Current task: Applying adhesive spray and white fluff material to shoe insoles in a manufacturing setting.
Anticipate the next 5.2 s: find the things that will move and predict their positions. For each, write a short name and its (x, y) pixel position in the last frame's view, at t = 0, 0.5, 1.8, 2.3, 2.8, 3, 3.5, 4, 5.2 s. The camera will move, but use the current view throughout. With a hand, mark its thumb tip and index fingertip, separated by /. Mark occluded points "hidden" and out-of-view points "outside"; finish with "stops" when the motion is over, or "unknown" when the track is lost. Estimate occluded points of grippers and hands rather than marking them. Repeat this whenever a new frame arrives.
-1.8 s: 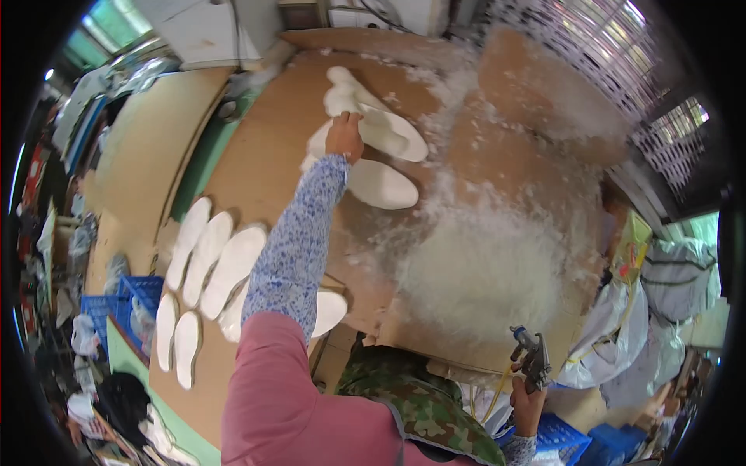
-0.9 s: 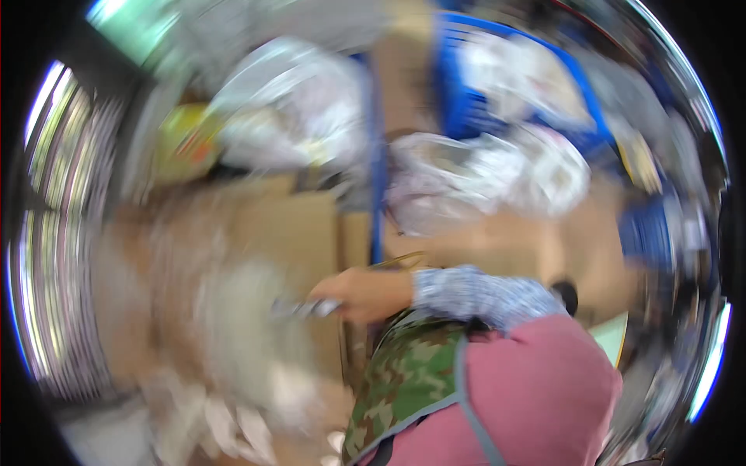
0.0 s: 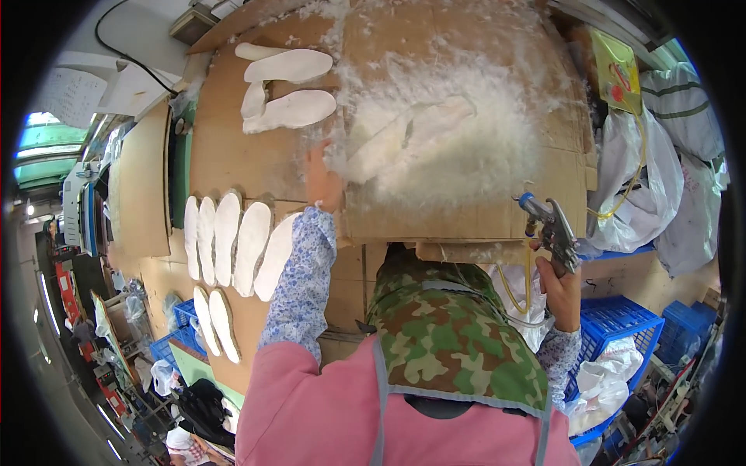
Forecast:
metal spray gun with blue nozzle: (551, 231) (523, 229) (575, 166) (575, 166) (575, 166) (575, 166) (580, 166) (579, 208) (514, 217)
white fleece insole: (411, 134) (417, 127) (464, 127) (410, 159) (433, 154) (440, 164) (430, 164) stops
left hand: (330, 170)/(329, 142) (456, 114)/(454, 93) (420, 101)/(427, 88) (345, 174)/(326, 144) (435, 176)/(445, 147) (434, 182)/(438, 144) (355, 200)/(336, 171) (432, 185)/(455, 169) (411, 197)/(442, 181)
right hand: (540, 259)/(539, 242) (512, 256)/(510, 240) (530, 139)/(523, 98) (464, 170)/(460, 155) (441, 173)/(447, 145) (452, 189)/(479, 159) (576, 199)/(589, 190) (567, 249)/(562, 228) (497, 245)/(503, 233)

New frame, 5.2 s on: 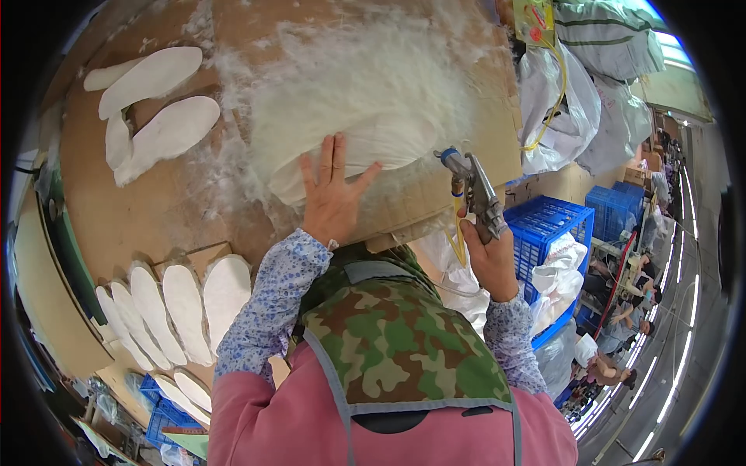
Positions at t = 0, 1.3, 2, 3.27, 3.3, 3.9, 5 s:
metal spray gun with blue nozzle: (478, 192) (448, 218) (368, 243) (462, 215) (465, 215) (535, 179) (404, 199)
white fleece insole: (356, 148) (356, 148) (356, 148) (356, 148) (356, 148) (353, 143) (237, 383)
left hand: (343, 193)/(375, 164) (328, 201)/(357, 170) (293, 232)/(303, 194) (286, 223)/(288, 192) (285, 220)/(286, 189) (270, 179)/(269, 170) (253, 416)/(246, 412)
right hand: (464, 225)/(466, 209) (445, 251)/(447, 229) (389, 269)/(383, 247) (456, 246)/(458, 229) (459, 245)/(461, 229) (516, 208)/(523, 184) (414, 254)/(399, 225)

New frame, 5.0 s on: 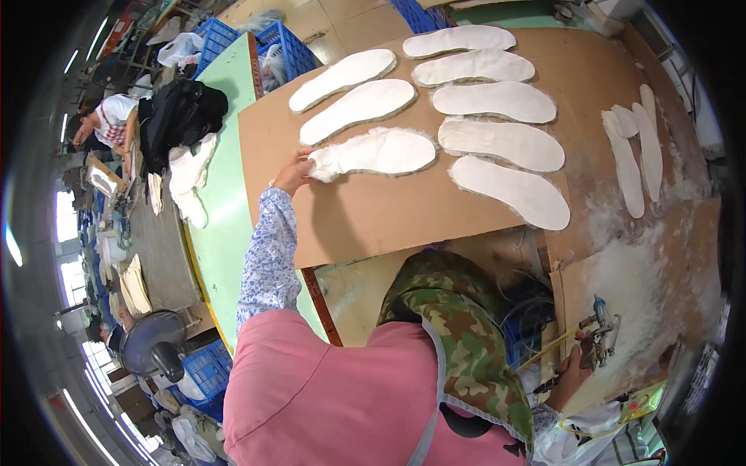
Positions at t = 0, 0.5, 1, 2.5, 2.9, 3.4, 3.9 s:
metal spray gun with blue nozzle: (599, 332) (598, 337) (607, 363) (576, 401) (562, 414) (590, 381) (589, 388)
white fleece insole: (649, 151) (649, 151) (649, 151) (612, 293) (604, 319) stops
left hand: (311, 162)/(311, 153) (291, 146)/(300, 142) (338, 119)/(349, 120) (598, 338)/(610, 307) (578, 369)/(591, 362) (584, 335)/(592, 347) (586, 335)/(594, 348)
right hand: (577, 346)/(587, 333) (576, 350)/(588, 337) (589, 373)/(595, 363) (561, 402)/(570, 396) (549, 412)/(561, 410) (578, 383)/(585, 379) (580, 384)/(584, 384)

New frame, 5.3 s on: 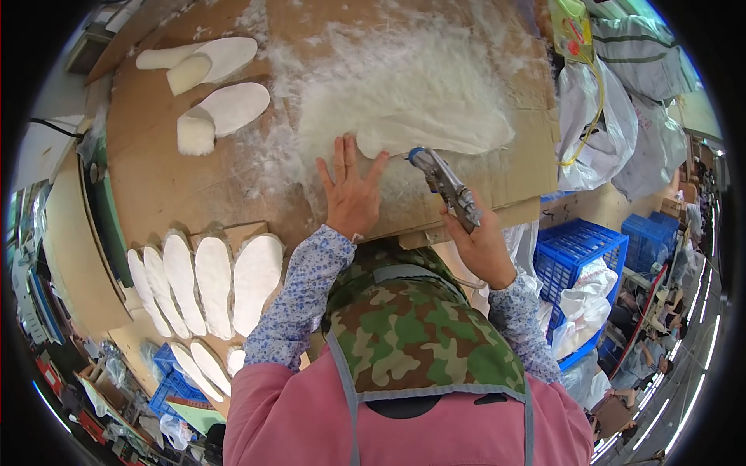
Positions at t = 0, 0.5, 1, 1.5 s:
metal spray gun with blue nozzle: (446, 188) (494, 181) (531, 185) (536, 204)
left hand: (369, 187)/(384, 155) (369, 185)/(385, 152) (387, 161)/(403, 135) (454, 167)/(467, 147)
right hand: (446, 217)/(449, 198) (483, 209)/(488, 194) (512, 211)/(516, 194) (517, 231)/(521, 209)

